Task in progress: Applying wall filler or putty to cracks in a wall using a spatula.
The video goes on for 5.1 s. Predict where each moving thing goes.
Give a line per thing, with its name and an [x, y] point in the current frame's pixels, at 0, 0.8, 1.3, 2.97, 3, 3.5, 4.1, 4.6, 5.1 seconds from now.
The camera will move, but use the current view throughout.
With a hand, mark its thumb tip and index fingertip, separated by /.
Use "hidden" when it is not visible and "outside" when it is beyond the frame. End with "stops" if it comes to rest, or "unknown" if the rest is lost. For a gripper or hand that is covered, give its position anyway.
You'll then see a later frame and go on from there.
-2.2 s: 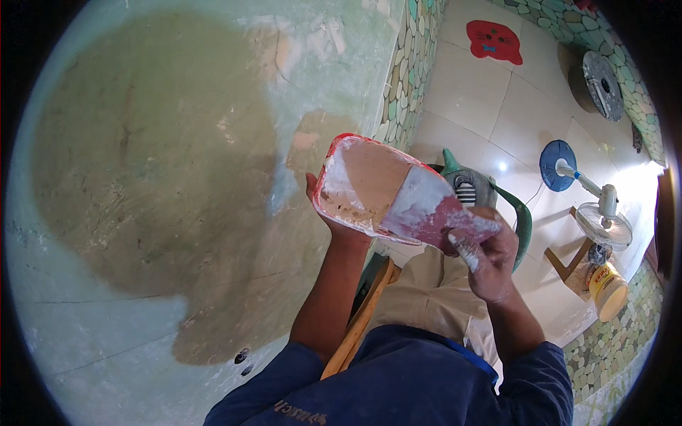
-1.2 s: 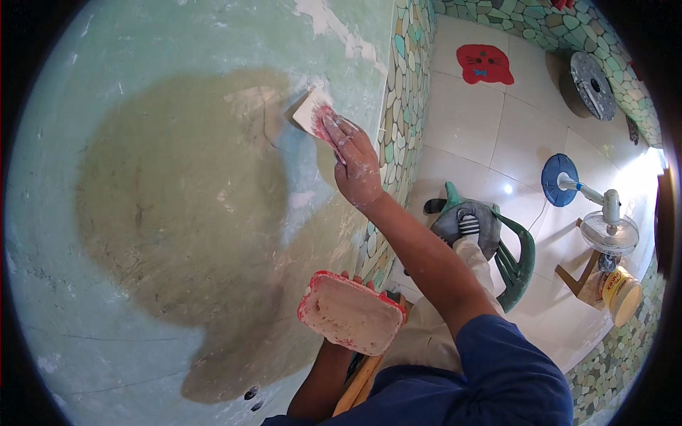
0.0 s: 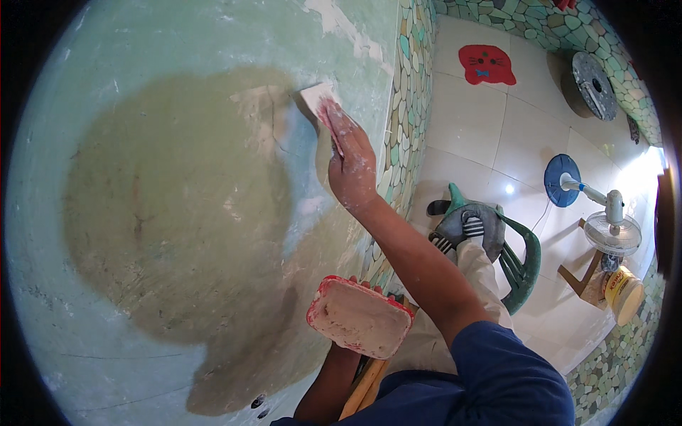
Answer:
red plastic putty spatula: [323, 108] [327, 113] [328, 101] [318, 125] [320, 124] [351, 94] stops
right hand: [343, 145]/[328, 108] [347, 145]/[335, 113] [359, 123]/[331, 105] [347, 152]/[324, 122] [347, 153]/[325, 123] [372, 102]/[363, 100] [368, 106]/[360, 107] stops

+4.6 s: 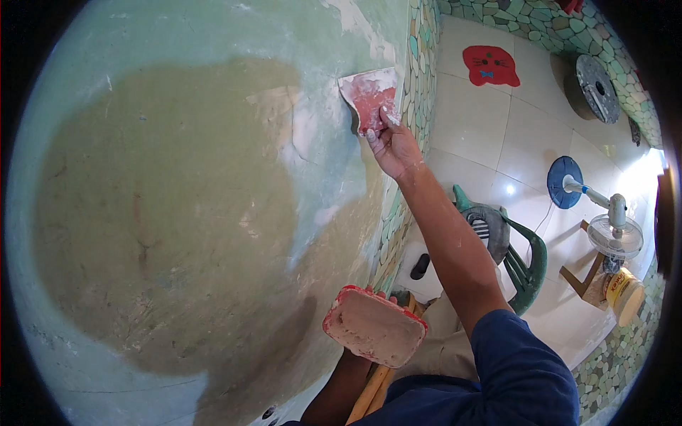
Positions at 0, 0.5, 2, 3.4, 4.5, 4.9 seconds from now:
red tub of putty: [375, 326] [375, 327] [380, 332] [377, 334] [367, 337] [364, 343]
red plastic putty spatula: [369, 98] [365, 102] [378, 99] [344, 103] [325, 128] [314, 213]
left hand: [348, 306]/[366, 290] [346, 306]/[367, 289] [354, 313]/[373, 299] [349, 314]/[371, 298] [345, 315]/[363, 301] [337, 322]/[358, 303]
right hand: [385, 108]/[375, 108] [384, 110]/[374, 108] [392, 106]/[383, 105] [369, 137]/[352, 105] [350, 162]/[338, 130] [346, 234]/[321, 217]

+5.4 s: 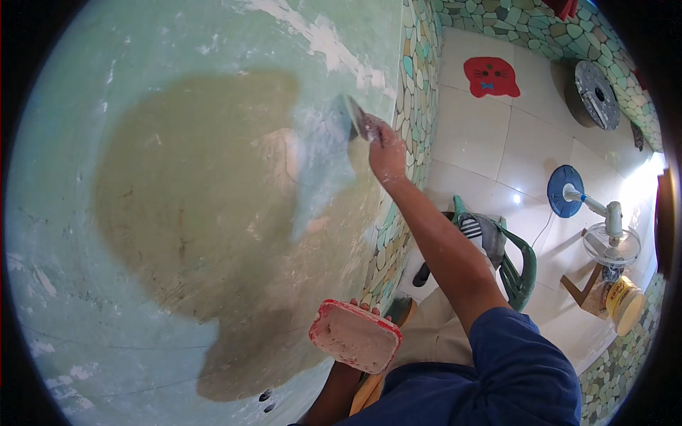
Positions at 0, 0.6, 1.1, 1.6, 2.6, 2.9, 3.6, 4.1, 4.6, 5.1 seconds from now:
red tub of putty: [356, 335] [363, 330] [365, 334] [364, 340] [362, 339] [363, 337] [363, 332] [360, 335] [354, 339] [343, 362]
red plastic putty spatula: [358, 118] [343, 134] [295, 187] [296, 148] [349, 179] [367, 146] [340, 227] [365, 193] [366, 177] [364, 150]
left hand: [336, 316]/[354, 300] [339, 311]/[359, 294] [343, 315]/[361, 298] [340, 327]/[357, 308] [341, 326]/[357, 308] [342, 324]/[357, 306] [346, 317]/[358, 303] [343, 321]/[355, 305] [332, 335]/[343, 316] [343, 367]/[353, 346]
right hand: [376, 132]/[369, 114] [356, 157]/[345, 137] [320, 212]/[302, 192] [323, 185]/[298, 165] [358, 180]/[359, 177] [378, 177]/[373, 158] [363, 244]/[349, 230] [376, 191]/[369, 186] [378, 171]/[369, 168] [381, 145]/[375, 146]

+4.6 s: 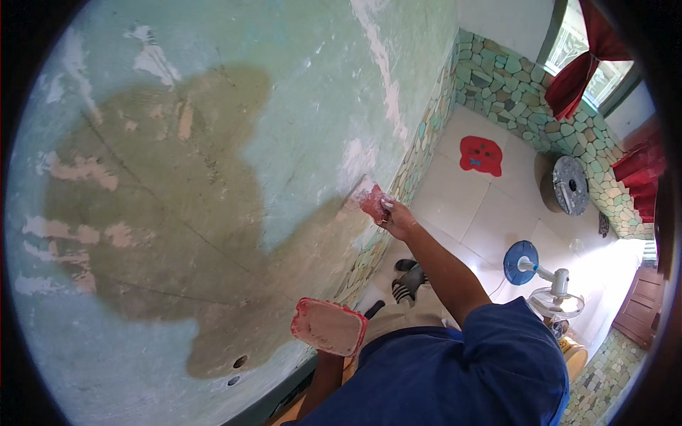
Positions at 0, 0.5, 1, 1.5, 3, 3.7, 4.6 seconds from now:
red tub of putty: [328, 327] [315, 347] [314, 354] [313, 349] [311, 371] [281, 401] [262, 425]
red plastic putty spatula: [369, 199] [370, 180] [382, 178] [400, 217] [209, 247] [195, 345] [191, 321]
left hand: [309, 320]/[324, 304] [315, 351]/[325, 333] [294, 354]/[307, 347] [294, 357]/[300, 338] [296, 387]/[287, 372] [276, 416]/[261, 406] outside/[252, 425]
right hand: [379, 197]/[372, 193] [384, 180]/[379, 180] [396, 180]/[393, 181] [413, 217]/[408, 218] [217, 227]/[213, 219] [187, 332]/[185, 334] [182, 310]/[178, 310]

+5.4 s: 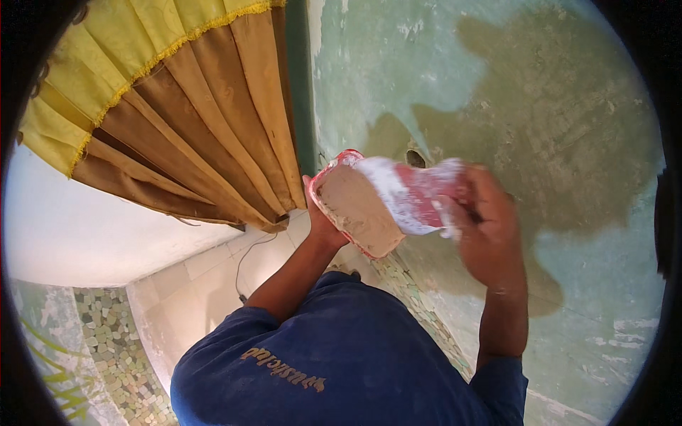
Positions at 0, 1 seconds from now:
red tub of putty: [357, 207] [341, 204]
red plastic putty spatula: [413, 194] [357, 190]
left hand: [302, 177]/[353, 162] [286, 185]/[334, 163]
right hand: [447, 194]/[454, 172] [363, 193]/[359, 178]

